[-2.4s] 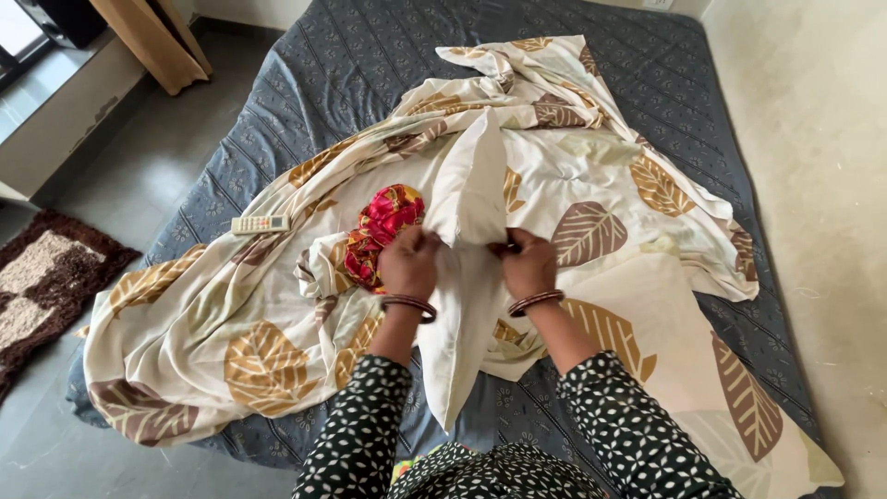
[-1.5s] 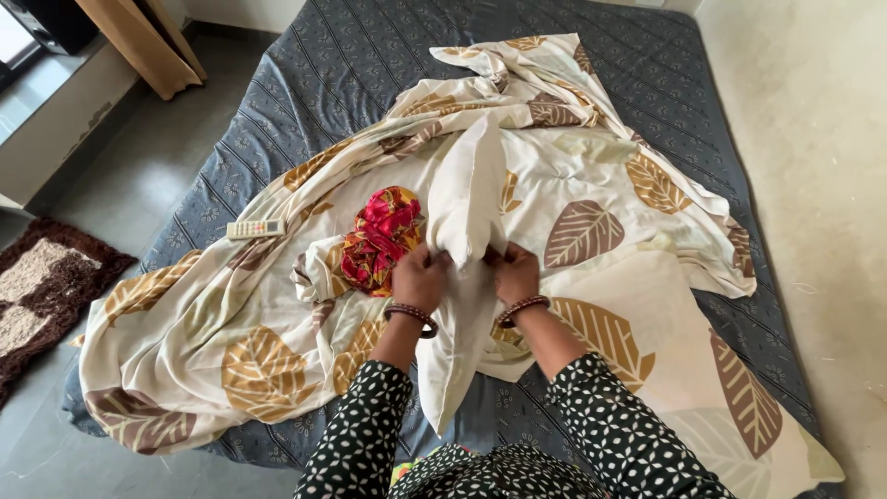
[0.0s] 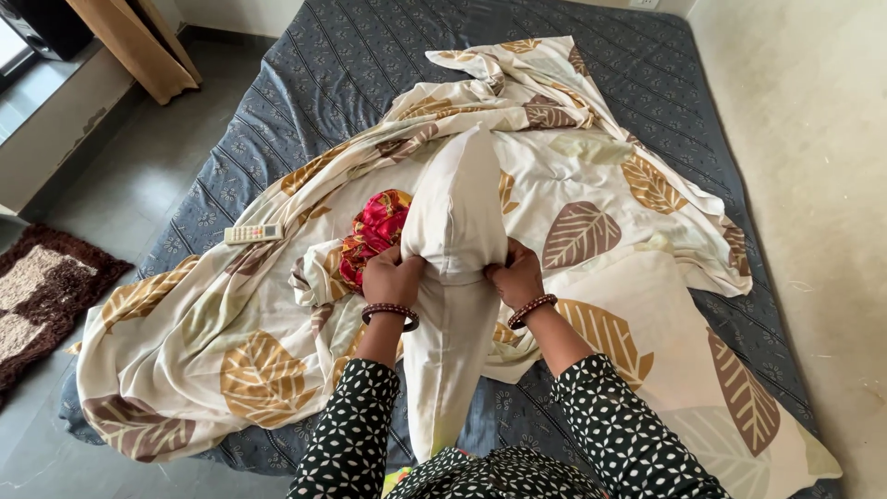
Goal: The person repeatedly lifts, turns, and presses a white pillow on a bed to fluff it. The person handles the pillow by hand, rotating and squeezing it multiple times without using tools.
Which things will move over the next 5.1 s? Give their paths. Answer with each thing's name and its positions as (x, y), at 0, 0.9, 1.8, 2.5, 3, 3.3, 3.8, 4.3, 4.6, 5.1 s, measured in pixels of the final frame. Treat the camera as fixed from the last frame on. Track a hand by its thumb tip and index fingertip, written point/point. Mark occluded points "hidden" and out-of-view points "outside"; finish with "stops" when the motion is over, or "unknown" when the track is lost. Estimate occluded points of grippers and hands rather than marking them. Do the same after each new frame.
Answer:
left hand: (417, 257)/(413, 252) (453, 263)/(435, 241) (444, 281)/(413, 229) (408, 221)/(410, 204) (418, 223)/(422, 219) (369, 200)/(375, 188) (442, 264)/(438, 271) (430, 230)/(438, 241) (416, 215)/(419, 228) (436, 238)/(432, 249)
right hand: (489, 270)/(487, 251) (488, 262)/(481, 247) (520, 247)/(513, 250) (494, 225)/(498, 200) (461, 241)/(460, 234) (461, 237)/(467, 231) (498, 215)/(480, 228) (478, 231)/(475, 233) (504, 211)/(496, 238) (533, 212)/(504, 206)

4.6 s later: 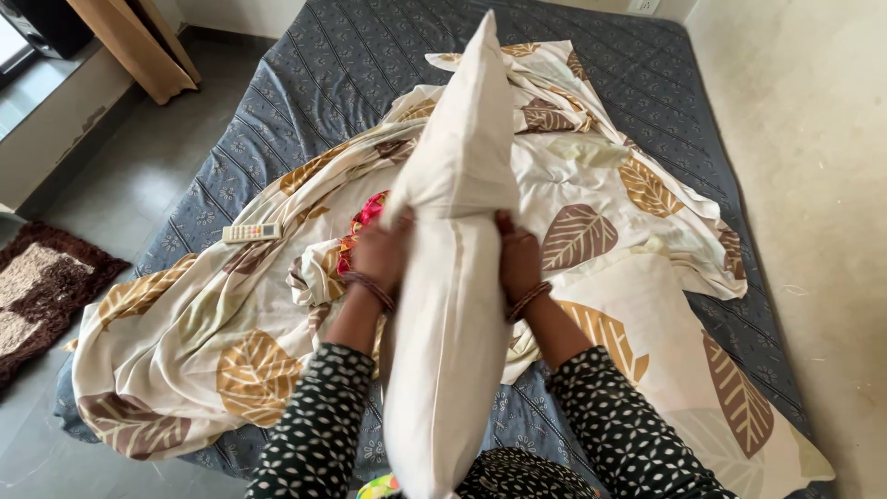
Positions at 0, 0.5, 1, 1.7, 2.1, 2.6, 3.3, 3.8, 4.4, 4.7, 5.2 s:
left hand: (413, 215)/(416, 229) (433, 238)/(429, 249) (409, 225)/(416, 245) (372, 215)/(384, 235) (419, 250)/(414, 237) (438, 247)/(452, 240) (364, 194)/(384, 232) (381, 199)/(392, 214) (456, 262)/(448, 214) (393, 236)/(393, 218) (454, 266)/(438, 213)
right hand: (500, 212)/(493, 239) (529, 213)/(501, 207) (511, 233)/(500, 237) (547, 207)/(531, 240) (556, 197)/(527, 213) (477, 254)/(469, 267) (513, 206)/(504, 216) (477, 266)/(484, 206) (461, 259)/(470, 225) (478, 260)/(468, 225) (508, 243)/(512, 219)

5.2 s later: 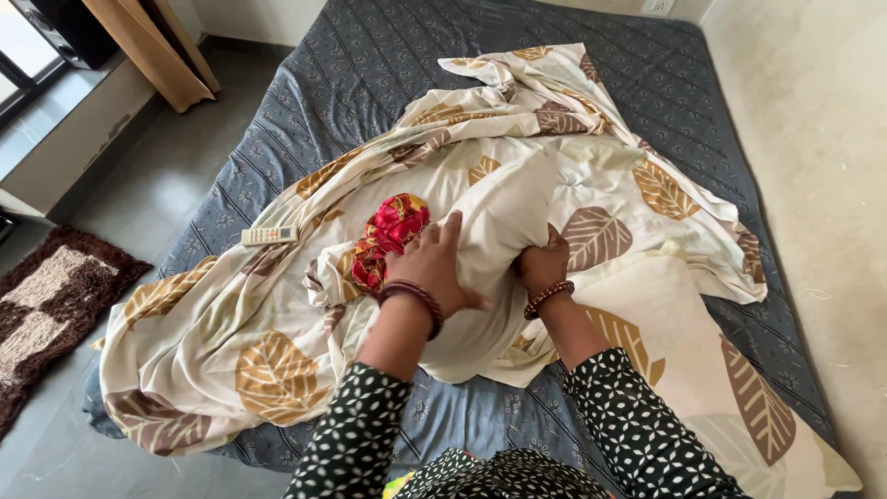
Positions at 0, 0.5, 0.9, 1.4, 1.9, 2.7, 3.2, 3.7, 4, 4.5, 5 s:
left hand: (469, 265)/(454, 213) (473, 252)/(494, 225) (510, 282)/(477, 227) (451, 223)/(455, 220) (444, 264)/(451, 277) (508, 247)/(498, 220) (433, 287)/(427, 291) (393, 258)/(408, 279) (428, 229)/(431, 227) (367, 199)/(382, 210) (460, 204)/(433, 204)
right hand: (523, 244)/(527, 220) (516, 257)/(524, 199) (518, 268)/(578, 238) (502, 329)/(528, 288) (519, 298)/(532, 291) (527, 297)/(517, 298) (487, 283)/(488, 271) (501, 249)/(501, 241) (499, 259)/(489, 245) (565, 198)/(554, 195) (517, 195)/(501, 188)

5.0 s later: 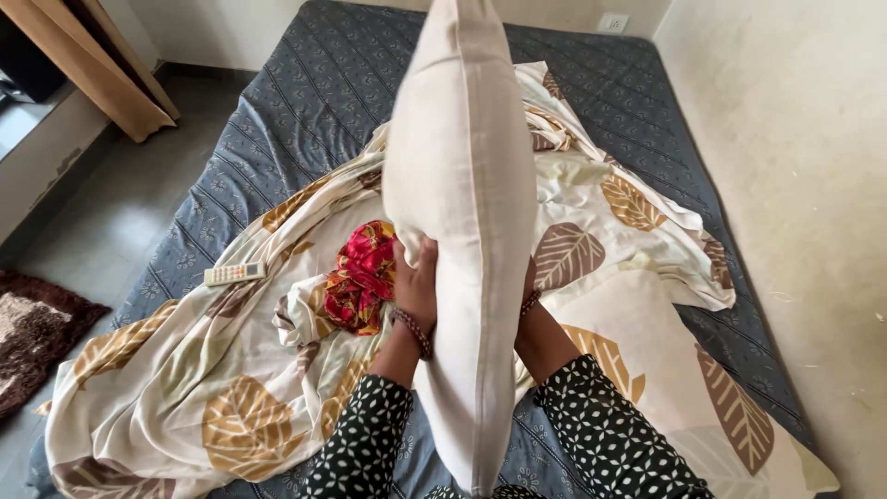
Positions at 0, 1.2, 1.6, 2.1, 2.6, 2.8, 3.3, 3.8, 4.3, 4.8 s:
left hand: (432, 239)/(404, 238) (458, 246)/(441, 233) (394, 233)/(405, 247) (400, 260)/(420, 268) (455, 288)/(433, 250) (423, 239)/(433, 249) (391, 242)/(395, 250) (445, 271)/(410, 255) (447, 313)/(470, 244) (472, 307)/(460, 245)
right hand: (490, 228)/(473, 220) (484, 260)/(475, 258) (559, 221)/(539, 236) (500, 260)/(485, 245) (462, 278)/(462, 258) (496, 240)/(493, 229) (532, 243)/(514, 249) (513, 274)/(489, 295) (510, 302)/(488, 303) (502, 340)/(501, 331)

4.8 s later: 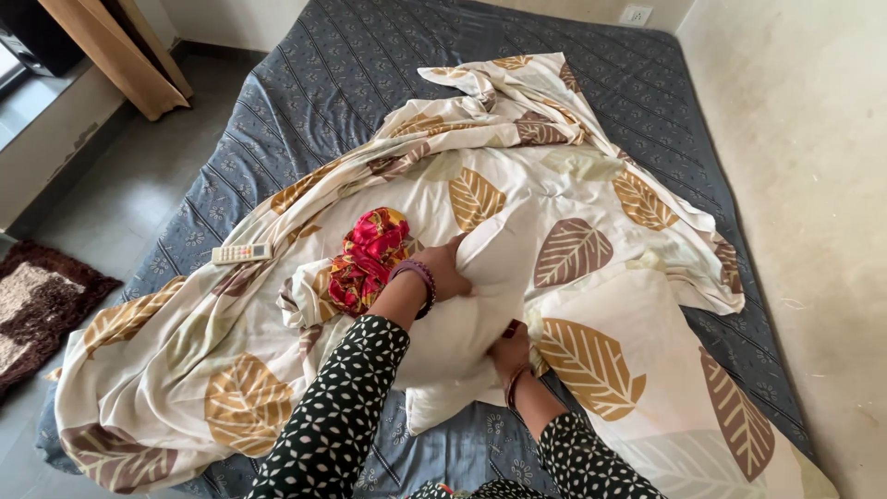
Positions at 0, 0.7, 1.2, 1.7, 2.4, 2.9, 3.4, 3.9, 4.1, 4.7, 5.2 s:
left hand: (473, 293)/(465, 231) (512, 311)/(552, 254) (523, 368)/(546, 287) (524, 366)/(518, 286) (496, 288)/(455, 239) (519, 240)/(498, 196) (467, 267)/(477, 264) (441, 223)/(443, 250) (482, 274)/(464, 222) (431, 257)/(431, 229) (439, 228)/(445, 228)
right hand: (502, 330)/(503, 320) (493, 357)/(498, 341) (499, 367)/(502, 356) (515, 394)/(514, 385) (490, 380)/(515, 320) (506, 277)/(540, 245) (505, 285)/(522, 260) (557, 249)/(568, 226) (544, 235)/(551, 212) (568, 257)/(565, 236) (502, 305)/(516, 265)

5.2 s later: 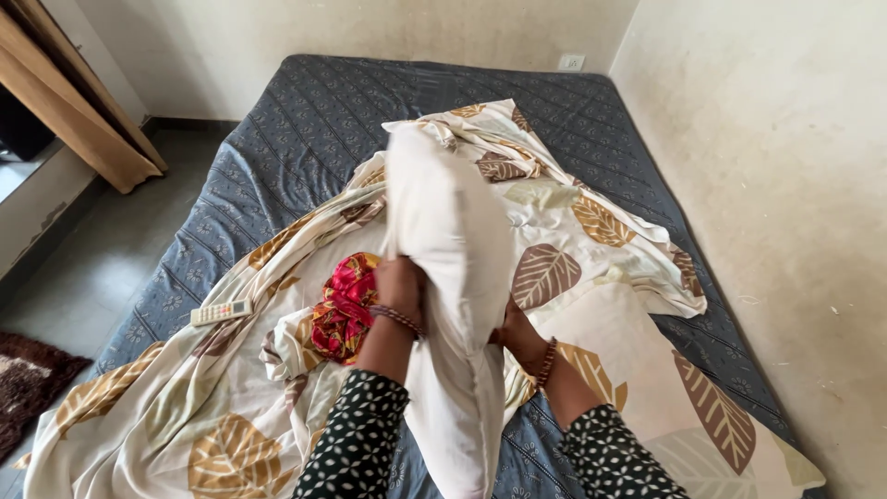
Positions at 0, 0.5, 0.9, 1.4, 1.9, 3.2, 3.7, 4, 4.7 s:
left hand: (411, 262)/(417, 261) (504, 274)/(481, 217) (457, 284)/(432, 270) (375, 226)/(383, 241) (398, 253)/(405, 254) (439, 339)/(429, 304) (395, 295)/(401, 275) (393, 280)/(397, 266) (476, 308)/(453, 252)
right hand: (478, 327)/(488, 289) (494, 271)/(477, 261) (523, 268)/(500, 256) (524, 238)/(521, 246) (479, 267)/(474, 241) (482, 314)/(474, 312) (516, 284)/(506, 280) (527, 285)/(511, 255) (523, 252)/(506, 243)

